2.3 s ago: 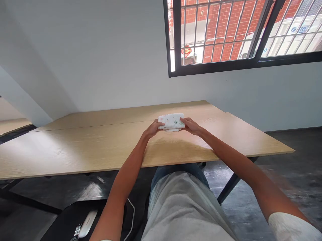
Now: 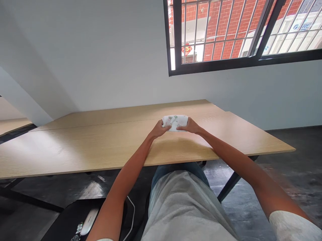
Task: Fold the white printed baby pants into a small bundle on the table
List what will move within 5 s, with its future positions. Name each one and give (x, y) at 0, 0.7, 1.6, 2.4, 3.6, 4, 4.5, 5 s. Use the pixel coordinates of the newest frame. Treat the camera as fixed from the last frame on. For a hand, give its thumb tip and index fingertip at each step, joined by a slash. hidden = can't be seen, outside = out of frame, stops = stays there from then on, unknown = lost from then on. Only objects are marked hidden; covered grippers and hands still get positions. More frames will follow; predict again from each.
white printed baby pants: (175, 123) (174, 119) (173, 132) (173, 133) (170, 128) (174, 137) (171, 191) (159, 141)
left hand: (173, 127)/(172, 123) (171, 122)/(168, 116) (166, 125)/(167, 124) (167, 137)/(178, 135) (167, 132)/(166, 123) (171, 137)/(168, 134) (173, 213)/(174, 189) (153, 101)/(149, 105)
right hand: (177, 129)/(176, 123) (179, 120)/(179, 117) (179, 128)/(184, 127) (177, 130)/(176, 132) (180, 127)/(179, 122) (179, 134)/(178, 130) (198, 199)/(180, 185) (172, 129)/(174, 134)

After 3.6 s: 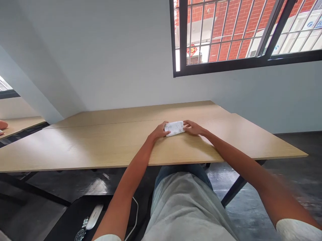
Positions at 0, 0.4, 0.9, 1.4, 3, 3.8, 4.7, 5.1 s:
white printed baby pants: (174, 129) (177, 137) (175, 191) (164, 141) (179, 137) (178, 135) (180, 144) (179, 148)
left hand: (170, 133)/(170, 123) (174, 137)/(172, 135) (176, 212)/(178, 189) (158, 102)/(154, 106) (167, 134)/(163, 135) (167, 131)/(164, 134) (170, 132)/(170, 132) (173, 135)/(175, 131)
right hand: (184, 128)/(183, 123) (183, 134)/(182, 130) (202, 200)/(184, 185) (177, 130)/(178, 134) unknown

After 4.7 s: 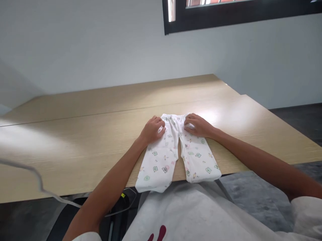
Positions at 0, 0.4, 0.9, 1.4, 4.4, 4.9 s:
white printed baby pants: (178, 144) (177, 147) (177, 145) (179, 148) (184, 116) (165, 131)
left hand: (165, 128)/(165, 128) (169, 133)/(170, 124) (168, 131)/(172, 129) (176, 138)/(179, 128) unknown
right hand: (185, 128)/(185, 126) (184, 128)/(181, 122) (184, 129)/(181, 122) (184, 129)/(180, 122) (191, 111)/(195, 107) (205, 107)/(205, 109)

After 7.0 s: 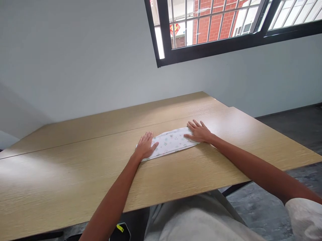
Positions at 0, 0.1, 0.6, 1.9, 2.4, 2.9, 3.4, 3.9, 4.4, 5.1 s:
white printed baby pants: (171, 142) (171, 142) (168, 143) (174, 162) (172, 160) (176, 157) (177, 154) (177, 155) (177, 157) (175, 154)
left hand: (157, 142)/(152, 133) (155, 142)/(150, 133) (144, 141)/(143, 134) (166, 155)/(166, 150) (166, 144)/(164, 147) (161, 134)/(159, 140) (173, 156)/(175, 146) (173, 160)/(171, 142) (170, 151)/(167, 154) (162, 143)/(163, 142)
right hand: (184, 135)/(186, 124) (184, 134)/(187, 124) (189, 133)/(189, 128) (181, 152)/(178, 145) (180, 149)/(181, 148) (182, 131)/(183, 136) (180, 149)/(180, 150) (183, 155)/(177, 143) (180, 150)/(183, 148) (186, 129)/(189, 133)

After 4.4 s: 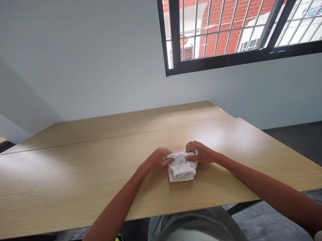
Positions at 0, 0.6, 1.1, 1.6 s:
left hand: (175, 158)/(171, 161) (168, 149)/(168, 149) (181, 174)/(180, 164) (177, 168)/(179, 162)
right hand: (185, 158)/(188, 157) (192, 138)/(194, 141) (188, 165)/(187, 161) (187, 166)/(179, 166)

